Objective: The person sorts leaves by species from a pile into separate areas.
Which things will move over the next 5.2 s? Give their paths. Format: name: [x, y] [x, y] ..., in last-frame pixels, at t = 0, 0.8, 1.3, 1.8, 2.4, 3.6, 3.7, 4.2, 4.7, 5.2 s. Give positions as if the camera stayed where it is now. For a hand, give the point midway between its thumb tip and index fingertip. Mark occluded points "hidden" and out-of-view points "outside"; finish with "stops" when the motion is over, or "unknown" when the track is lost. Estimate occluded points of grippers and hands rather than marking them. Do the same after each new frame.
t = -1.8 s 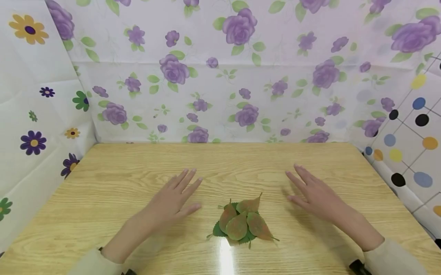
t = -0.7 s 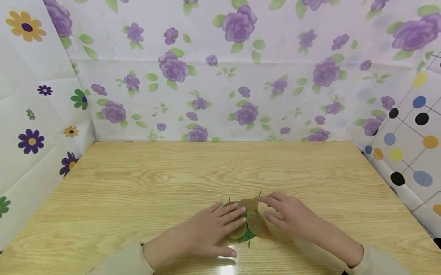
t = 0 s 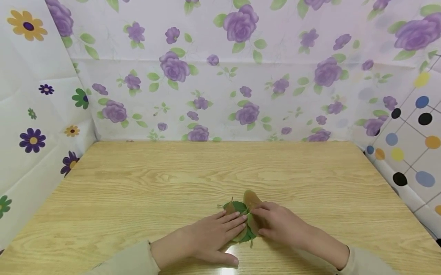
orange-brown leaf: [254, 225] [257, 228] [262, 206] [274, 185] [291, 170] [303, 166] stops
left hand: [240, 238] [239, 239] [240, 234] [238, 230] [238, 231] [237, 232] [237, 231] [237, 231] [239, 230] [236, 223]
right hand: [252, 219] [252, 219] [258, 194] [273, 173] [290, 160] [302, 160] stops

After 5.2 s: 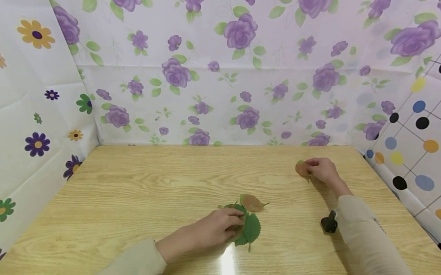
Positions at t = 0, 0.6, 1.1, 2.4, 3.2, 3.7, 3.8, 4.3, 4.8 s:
orange-brown leaf: [236, 231] [234, 227] [241, 216] [264, 161] [279, 166] [283, 167] stops
left hand: [237, 227] [236, 215] [238, 200] [260, 152] [270, 160] [274, 160] [274, 161] stops

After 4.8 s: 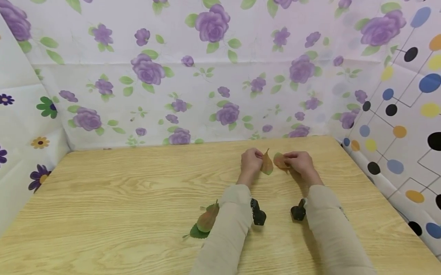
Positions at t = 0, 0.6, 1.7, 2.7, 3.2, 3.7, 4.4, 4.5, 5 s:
left hand: [258, 159] [258, 159] [254, 155] [208, 219] unknown
right hand: [280, 157] [280, 157] [280, 157] [280, 158] [280, 158] [284, 152] [246, 163] [240, 170] [229, 189]

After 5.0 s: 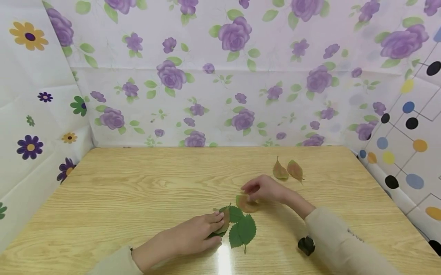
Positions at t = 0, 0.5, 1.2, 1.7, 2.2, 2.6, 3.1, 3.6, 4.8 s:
orange-brown leaf: [247, 204] [246, 203] [246, 203] [247, 202] [247, 191] [255, 176] [264, 170] stops
right hand: [242, 193] [241, 200] [242, 197] [245, 194] [248, 182] [257, 168] [265, 164] stops

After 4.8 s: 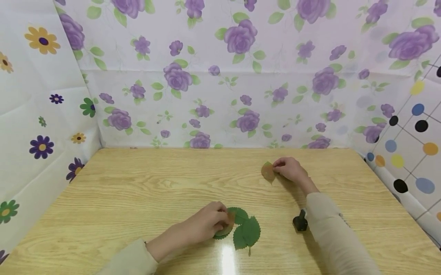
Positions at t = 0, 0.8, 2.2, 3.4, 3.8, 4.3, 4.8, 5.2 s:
orange-brown leaf: [227, 222] [225, 224] [239, 192] [252, 170] stops
left hand: [223, 225] [224, 220] [235, 185] [245, 166] stops

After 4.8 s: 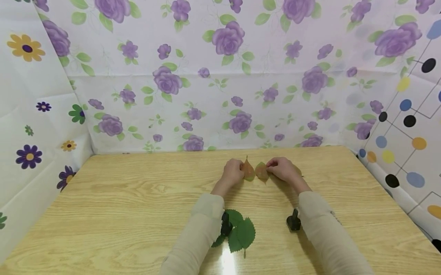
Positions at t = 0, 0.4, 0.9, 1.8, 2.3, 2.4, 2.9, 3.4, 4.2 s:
left hand: [240, 168] [240, 168] [241, 167] [235, 190] [225, 216] [223, 219] [222, 220] [222, 218] [226, 215]
right hand: [263, 167] [263, 167] [263, 167] [263, 167] [263, 165] [263, 165] [263, 159] [243, 195] [241, 239]

